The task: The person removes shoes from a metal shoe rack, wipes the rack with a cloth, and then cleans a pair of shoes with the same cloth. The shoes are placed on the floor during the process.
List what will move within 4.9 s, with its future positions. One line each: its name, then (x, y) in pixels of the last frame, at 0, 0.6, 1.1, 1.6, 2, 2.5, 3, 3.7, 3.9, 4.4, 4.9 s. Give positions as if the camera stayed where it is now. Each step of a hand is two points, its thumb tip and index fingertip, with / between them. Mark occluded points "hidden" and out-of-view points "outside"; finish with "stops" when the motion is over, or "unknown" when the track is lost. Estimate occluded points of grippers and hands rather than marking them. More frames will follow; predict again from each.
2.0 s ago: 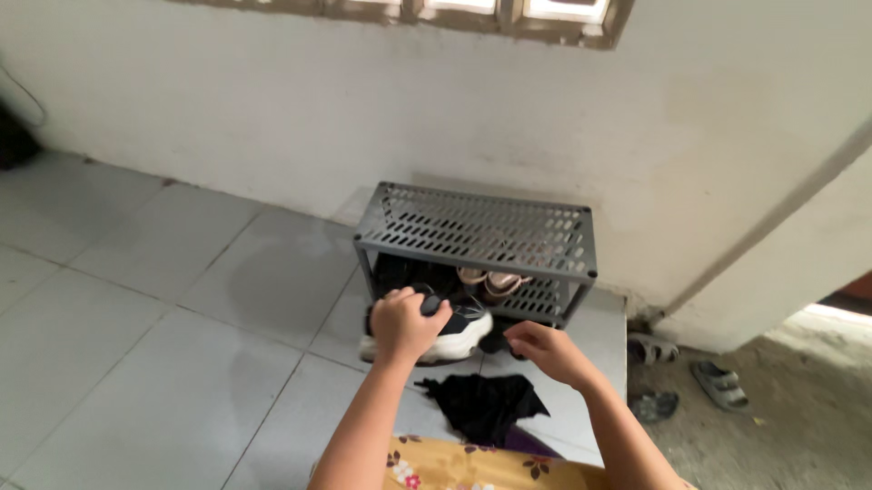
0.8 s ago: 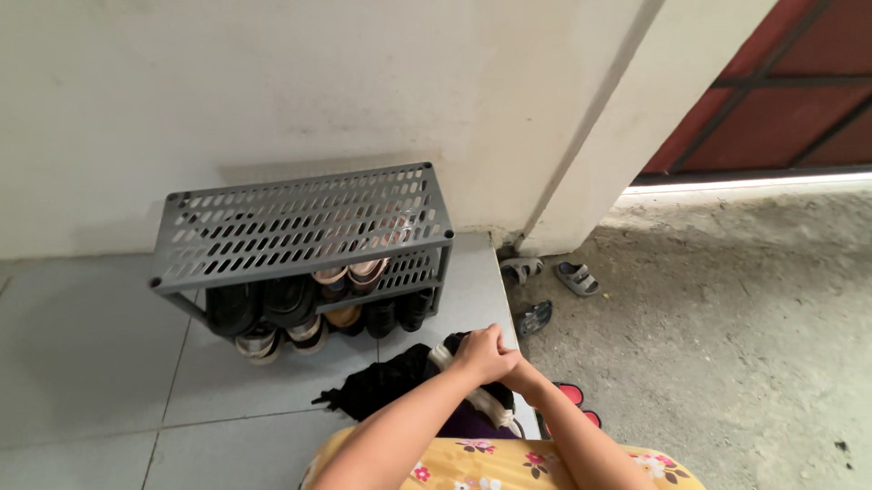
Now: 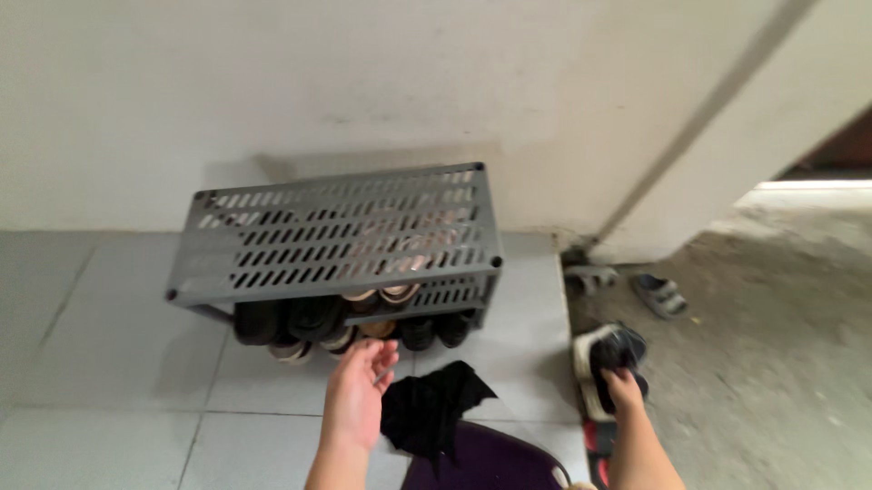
pair of black sneakers with white soles: (609, 367) (601, 386) (596, 395) stops
pair of beige strappy heeled sandals: (381, 289) (381, 289) (382, 298) (396, 296) (413, 294) (411, 304) (425, 347) (519, 448) (523, 419) (509, 372) (506, 386)
left hand: (371, 352)/(376, 351) (352, 350)/(360, 351) (287, 357)/(298, 354) (257, 351)/(268, 347) (250, 358)/(263, 352) (267, 349)/(278, 346) (262, 347)/(274, 344) (296, 294)/(327, 285) (331, 269)/(348, 259) (364, 330)/(367, 353) (410, 426)/(406, 416)
right hand: (594, 363)/(601, 362) (589, 371)/(613, 373) (375, 334)/(370, 299) (394, 311)/(403, 291) (413, 307)/(422, 303) (432, 296)/(432, 300) (462, 335)/(459, 335) (521, 435)/(536, 431) (529, 414)/(545, 418) (511, 378)/(522, 383) (497, 415)/(505, 405)

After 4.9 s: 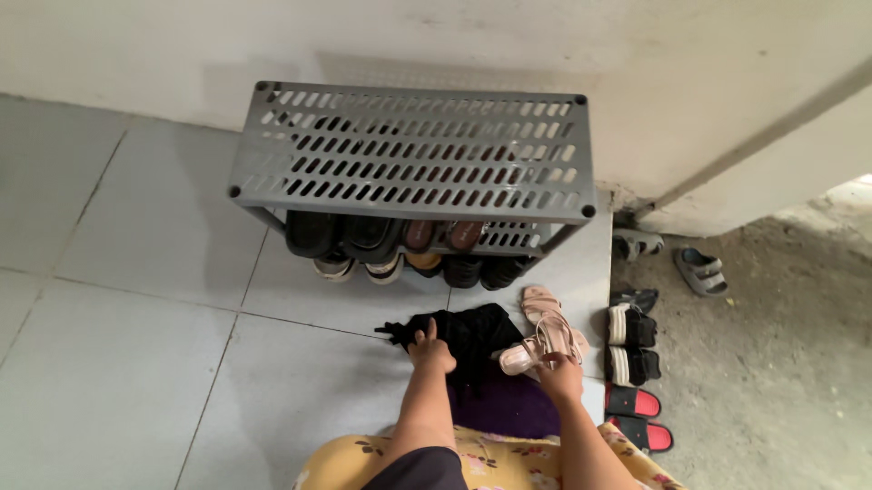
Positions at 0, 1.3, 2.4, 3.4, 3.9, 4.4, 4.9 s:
pair of beige strappy heeled sandals: (545, 336) (551, 362) stops
black cloth: (463, 336) (461, 348) (489, 173) stops
pair of brown sandals: (443, 234) (443, 234) (446, 234) (514, 314) (584, 321) (552, 312) (552, 312)
left hand: (447, 362)/(440, 353) (393, 306)/(398, 307) (347, 265)/(360, 252) (364, 300)/(380, 285) (324, 296)/(339, 283) (244, 304)/(256, 290) (242, 286)/(251, 276)
right hand: (534, 363)/(542, 354) (480, 320)/(467, 310) (433, 267)/(430, 241) (564, 333)/(551, 311) (582, 340)/(579, 322) (406, 306)/(387, 276) (355, 257)/(335, 233)

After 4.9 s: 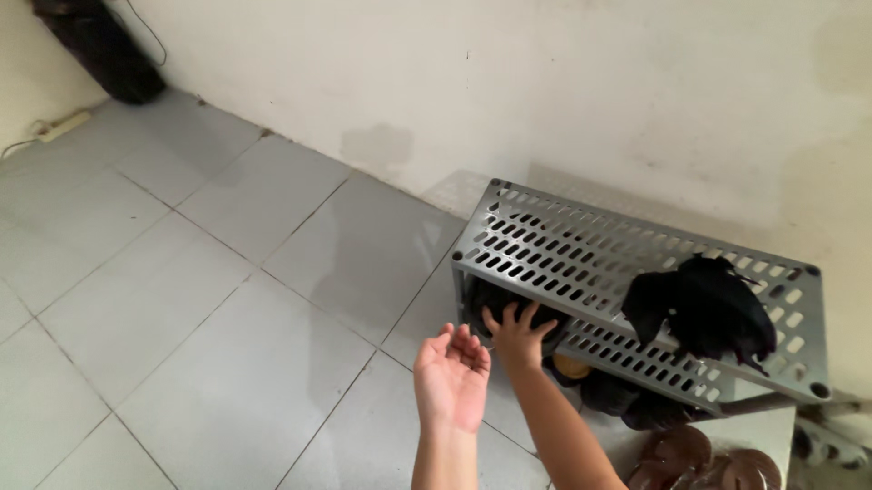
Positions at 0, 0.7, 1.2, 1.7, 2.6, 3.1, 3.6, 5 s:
black slide slipper: (540, 323) (573, 343) (589, 365) outside (576, 466) stops
black slide slipper: (486, 302) (486, 302) (486, 302) (486, 302) (530, 329) (538, 371) (536, 486) (521, 479)
left hand: (443, 337)/(449, 330) (465, 336)/(471, 328) (475, 344)/(482, 333) (488, 369)/(498, 357) (458, 353)/(464, 349) (460, 353)/(466, 349) (486, 369)/(493, 363) (486, 349)/(494, 346)
right hand: (496, 335)/(486, 307) (570, 339)/(607, 333) (605, 384)/(598, 381) outside (535, 346)/(551, 344) (553, 422)/(556, 399) outside (612, 428)/(621, 400)

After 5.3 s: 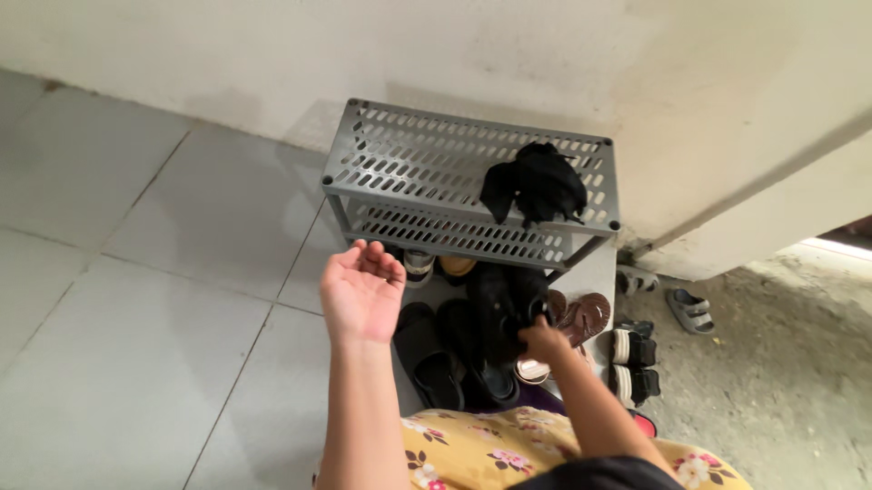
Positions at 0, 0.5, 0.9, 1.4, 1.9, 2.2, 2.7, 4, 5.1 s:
pair of black lace-up shoes: (508, 310) (524, 369) (529, 365) (519, 368) (532, 403) (554, 383) stops
pair of black dress shoes: hidden (499, 290) (499, 290) (499, 290) (499, 290) (499, 290) (508, 296) (503, 372) (481, 339)
left hand: (354, 250)/(360, 246) (340, 266)/(347, 262) (341, 264)/(348, 256) (342, 263)/(347, 258) (376, 258)/(381, 253) (393, 266)/(396, 264) (394, 287)/(399, 283) (391, 273)/(398, 267) (384, 267)/(389, 261)
right hand: (520, 363)/(519, 340) (541, 429)/(535, 408) (546, 350)/(554, 325) (508, 333)/(521, 307) (498, 392)/(502, 373) (494, 344)/(505, 318) (478, 319)/(490, 293) (514, 417)/(519, 417) (458, 362)/(460, 313)

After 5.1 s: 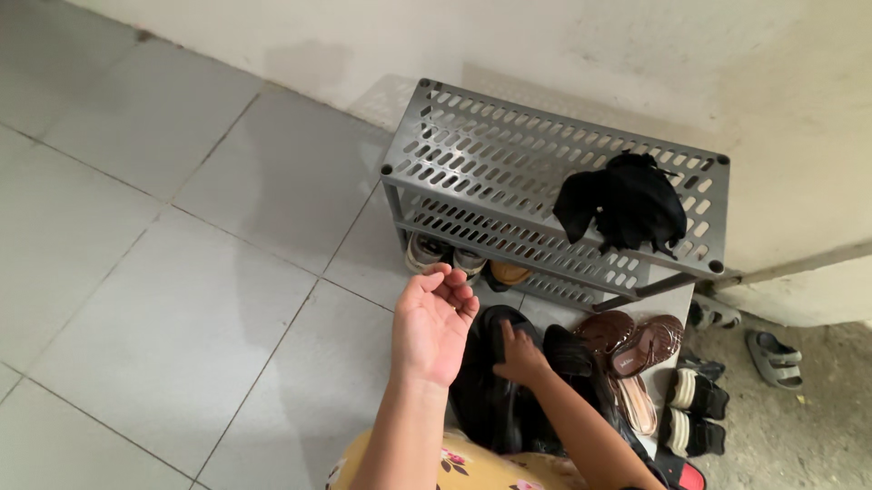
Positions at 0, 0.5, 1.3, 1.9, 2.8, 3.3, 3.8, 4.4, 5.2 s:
pair of black dress shoes: (531, 370) (476, 406) stops
tan loafers: (510, 272) (508, 272) (520, 290) (498, 359) (492, 364) stops
glossy black flat shoes: hidden hidden hidden (499, 272) (513, 283) (529, 296) (567, 379) (558, 381) (542, 383)
left hand: (434, 277)/(441, 271) (442, 282)/(450, 275) (446, 284)/(453, 278) (463, 269)/(471, 265) (416, 300)/(425, 293) (438, 291)/(448, 285) (450, 272)/(458, 267) (372, 286)/(381, 279) (445, 271)/(435, 246)
right hand: (495, 372)/(504, 320) (492, 304)/(512, 265) (498, 306)/(508, 303) (477, 398)/(486, 385) (498, 278)/(504, 281) (529, 310)/(527, 325) (584, 383)/(585, 402) (534, 423)/(543, 374) (565, 261)/(581, 207)

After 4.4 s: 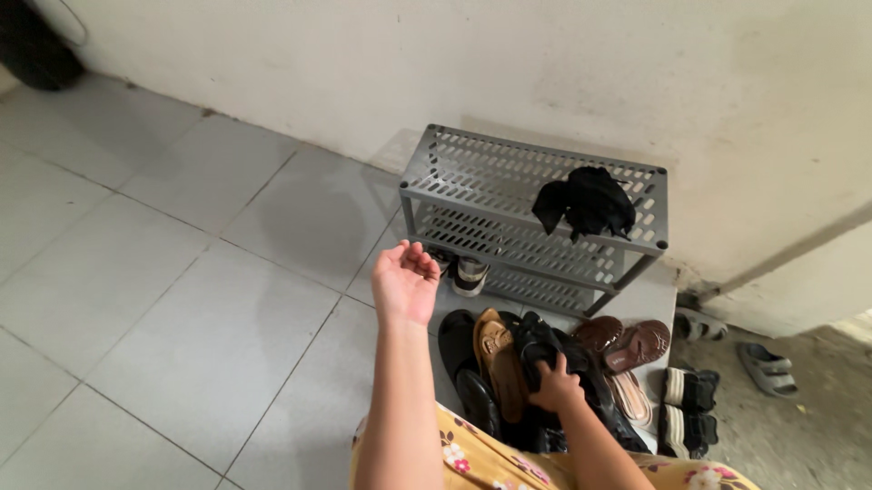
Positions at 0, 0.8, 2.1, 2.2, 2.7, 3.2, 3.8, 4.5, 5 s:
pair of brown sneakers with cream soles: (455, 269) (447, 261) (441, 265) (441, 266) (443, 273) (460, 291) (391, 355) (376, 359) (376, 359)
left hand: (399, 243)/(405, 240) (450, 269)/(442, 249) (466, 284)/(457, 272) (461, 287)/(454, 276) (462, 299)/(454, 293) (446, 327)/(446, 325) (411, 394)/(402, 389) (450, 288)/(447, 281) (423, 308)/(427, 296)
right hand: (528, 398)/(535, 358) (541, 247)/(548, 203) (542, 249)/(550, 208) (542, 249)/(551, 209) (541, 248)/(552, 206) (545, 246)/(559, 203) (548, 250)/(564, 203) (549, 247)/(568, 203) (554, 246)/(571, 198)

